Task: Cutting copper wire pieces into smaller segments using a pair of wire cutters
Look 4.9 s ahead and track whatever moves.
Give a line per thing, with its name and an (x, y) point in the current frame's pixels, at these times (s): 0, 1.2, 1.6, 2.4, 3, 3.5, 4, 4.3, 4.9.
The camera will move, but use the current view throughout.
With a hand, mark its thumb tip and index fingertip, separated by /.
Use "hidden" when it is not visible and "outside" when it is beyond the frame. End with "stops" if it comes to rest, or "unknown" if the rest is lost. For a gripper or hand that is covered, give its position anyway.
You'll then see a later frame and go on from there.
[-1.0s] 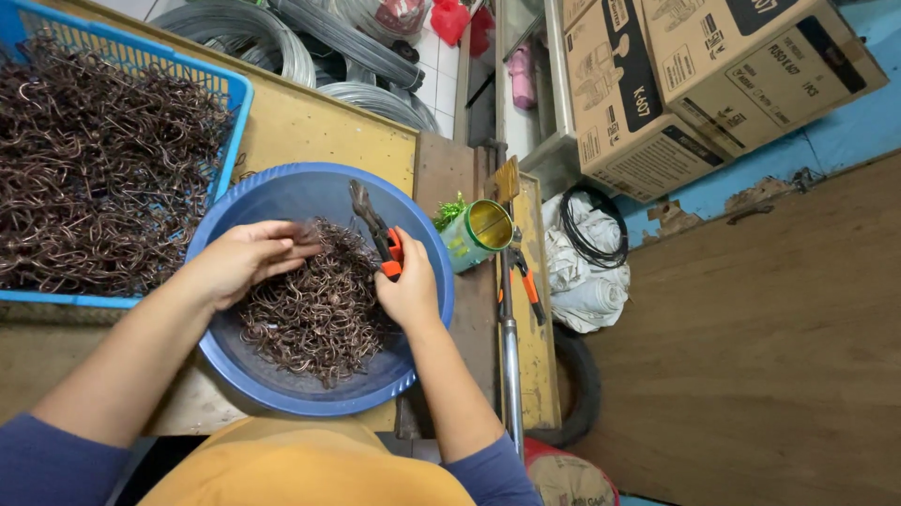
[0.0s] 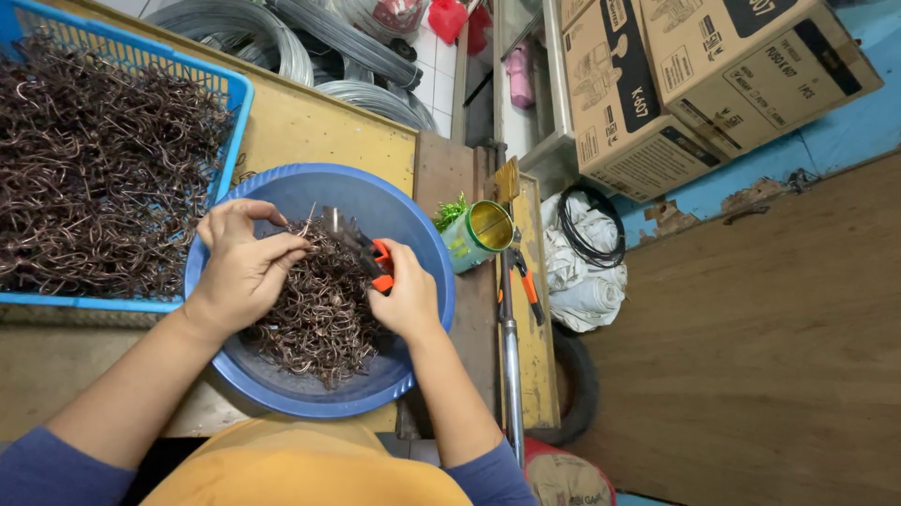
orange-handled wire cutters: (367, 257) (359, 259) (358, 258) (350, 265) (357, 259) (353, 261) (351, 262) (354, 256) (399, 253)
left hand: (303, 250)/(298, 248) (307, 252)/(310, 251) (305, 251)/(310, 253) (299, 236)/(296, 232) (306, 248)/(308, 247) (297, 242)/(300, 243) (291, 237)/(296, 239) (293, 234)/(297, 236) (318, 273)/(323, 258)
right hand: (376, 288)/(376, 241) (370, 297)/(380, 254) (365, 293)/(373, 250) (343, 289)/(357, 258) (372, 297)/(371, 254) (368, 292)/(368, 270) (361, 296)/(366, 279) (366, 289)/(368, 274) (390, 272)/(394, 262)

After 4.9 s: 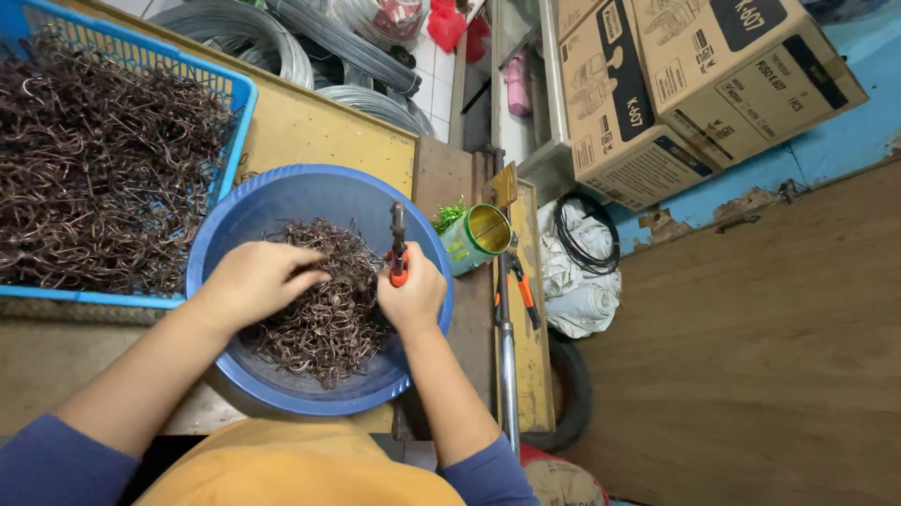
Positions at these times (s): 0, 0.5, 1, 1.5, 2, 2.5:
orange-handled wire cutters: (398, 253) (396, 251) (366, 254) stops
bent copper wire piece: hidden hidden hidden (149, 119) (241, 163) (297, 206)
left hand: (318, 271)/(323, 256) (213, 181)/(205, 126) (159, 181)/(153, 152) (149, 125)/(151, 109) (235, 162)/(242, 150) (294, 213)/(299, 205)
right hand: (389, 271)/(393, 262) (388, 273)/(389, 253) (380, 287)/(387, 249) stops

